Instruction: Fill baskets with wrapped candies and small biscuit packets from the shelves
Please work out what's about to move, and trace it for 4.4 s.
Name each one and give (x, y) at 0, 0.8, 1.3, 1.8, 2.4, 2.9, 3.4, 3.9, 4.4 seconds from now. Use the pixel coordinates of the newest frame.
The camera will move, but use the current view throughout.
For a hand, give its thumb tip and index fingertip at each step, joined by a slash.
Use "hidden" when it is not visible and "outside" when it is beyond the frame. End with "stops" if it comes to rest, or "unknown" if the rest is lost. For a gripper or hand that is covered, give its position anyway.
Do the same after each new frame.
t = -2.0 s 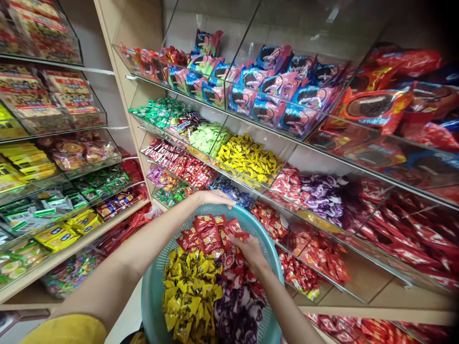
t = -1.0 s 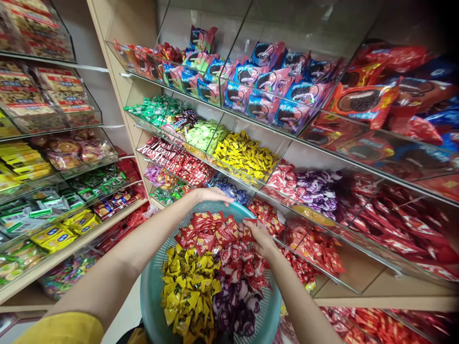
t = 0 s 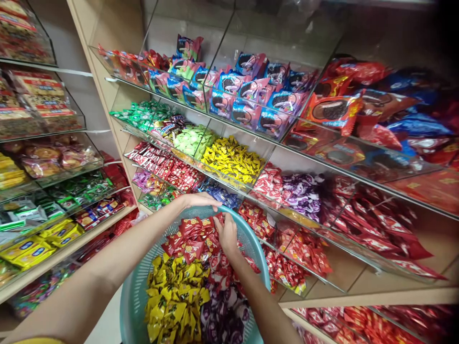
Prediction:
teal plastic basket of candies: (195, 289) (194, 271) (194, 271) (195, 276) (193, 275) (193, 280) (199, 287) (192, 283) (196, 287)
handful of red biscuit packets: hidden hidden hidden hidden hidden hidden hidden (261, 230) (244, 227)

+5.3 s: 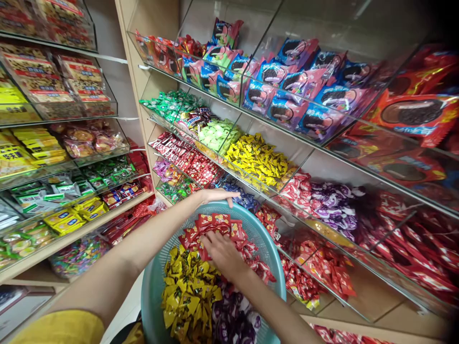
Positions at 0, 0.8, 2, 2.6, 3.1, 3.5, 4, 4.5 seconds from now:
teal plastic basket of candies: (213, 284) (213, 281) (213, 282) (207, 273) (208, 264) stops
handful of red biscuit packets: (210, 246) (217, 235) hidden hidden hidden hidden hidden hidden
right hand: (208, 253)/(201, 239) (213, 240)/(206, 224) (225, 239)/(224, 225) (264, 216)/(263, 211) (267, 224)/(274, 223) (274, 231)/(279, 231) (267, 236)/(272, 236) (280, 220)/(279, 222)

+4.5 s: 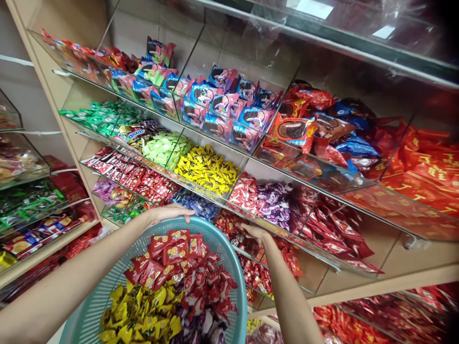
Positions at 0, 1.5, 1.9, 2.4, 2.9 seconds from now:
teal plastic basket of candies: (160, 299) (163, 309) stops
handful of red biscuit packets: hidden hidden (236, 236) (193, 238) (174, 242)
left hand: (195, 212)/(190, 222) (194, 214)/(190, 223) (194, 214)/(188, 224) (193, 214)/(185, 223) (190, 200)/(185, 218)

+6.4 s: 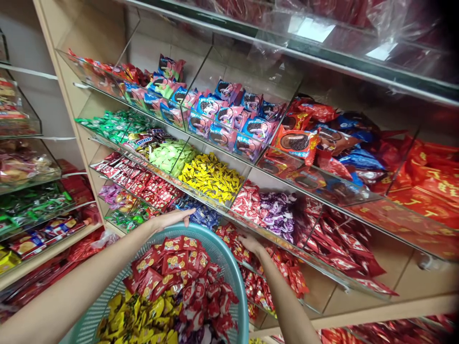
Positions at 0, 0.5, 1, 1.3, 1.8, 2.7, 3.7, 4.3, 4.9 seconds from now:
teal plastic basket of candies: (165, 304) (160, 313) (161, 321) (160, 324) (159, 324) (158, 323) (158, 317) (157, 317) (164, 324)
handful of red biscuit packets: hidden (241, 243) (242, 255) (211, 259) (188, 242) hidden hidden hidden hidden
handful of red biscuit packets: hidden hidden hidden hidden hidden hidden (241, 250) (239, 250) (211, 251)
right hand: (238, 237)/(235, 236) (233, 241)/(235, 233) (238, 244)/(235, 246) (203, 267)/(206, 257) (186, 248)/(187, 235) (202, 258)/(209, 254) (235, 254)/(243, 251) (233, 255)/(240, 254) (207, 256)/(208, 244)

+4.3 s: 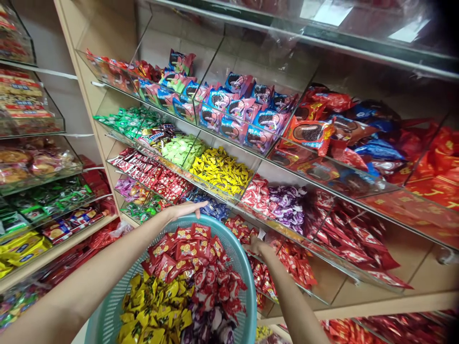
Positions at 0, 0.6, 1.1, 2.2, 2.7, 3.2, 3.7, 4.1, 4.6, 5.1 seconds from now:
teal plastic basket of candies: (174, 295) (181, 302) (183, 302) (183, 299) (180, 304) (179, 303) (181, 299) (182, 302) (182, 301) (174, 294)
handful of red biscuit packets: (247, 241) (222, 240) (188, 256) (183, 254) hidden hidden hidden hidden hidden hidden
left hand: (207, 203)/(199, 219) (207, 203)/(199, 220) (207, 204)/(200, 221) (207, 203)/(197, 221) (207, 204)/(197, 220) (206, 220)/(201, 225) (202, 225)/(200, 224) (207, 216)/(204, 221) (205, 201)/(206, 218) (205, 197)/(206, 215)
right hand: (242, 246)/(249, 245) (219, 244)/(219, 234) (183, 269)/(177, 247) (184, 255)/(177, 248) (228, 247)/(226, 242) (199, 241)/(203, 231) (212, 232)/(209, 237) (219, 237)/(217, 243) (184, 229)/(192, 239) (244, 222)/(244, 232)

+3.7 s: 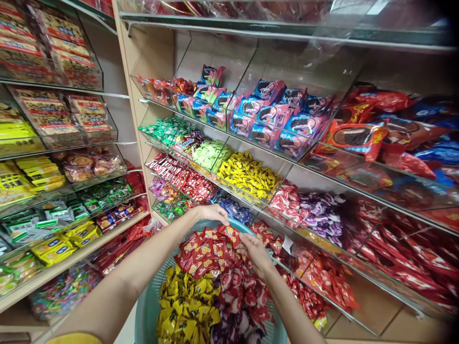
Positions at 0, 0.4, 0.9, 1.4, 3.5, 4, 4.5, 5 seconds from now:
teal plastic basket of candies: (211, 294) (212, 297) (212, 296) (205, 288) (207, 284) (207, 287) stops
left hand: (229, 226)/(226, 225) (234, 218)/(230, 222) (232, 203)/(232, 219) (232, 199)/(232, 216) (234, 202)/(233, 217) stops
right hand: (240, 234)/(236, 238) (247, 239)/(244, 245) (214, 228)/(220, 238) (270, 226)/(271, 236) unknown

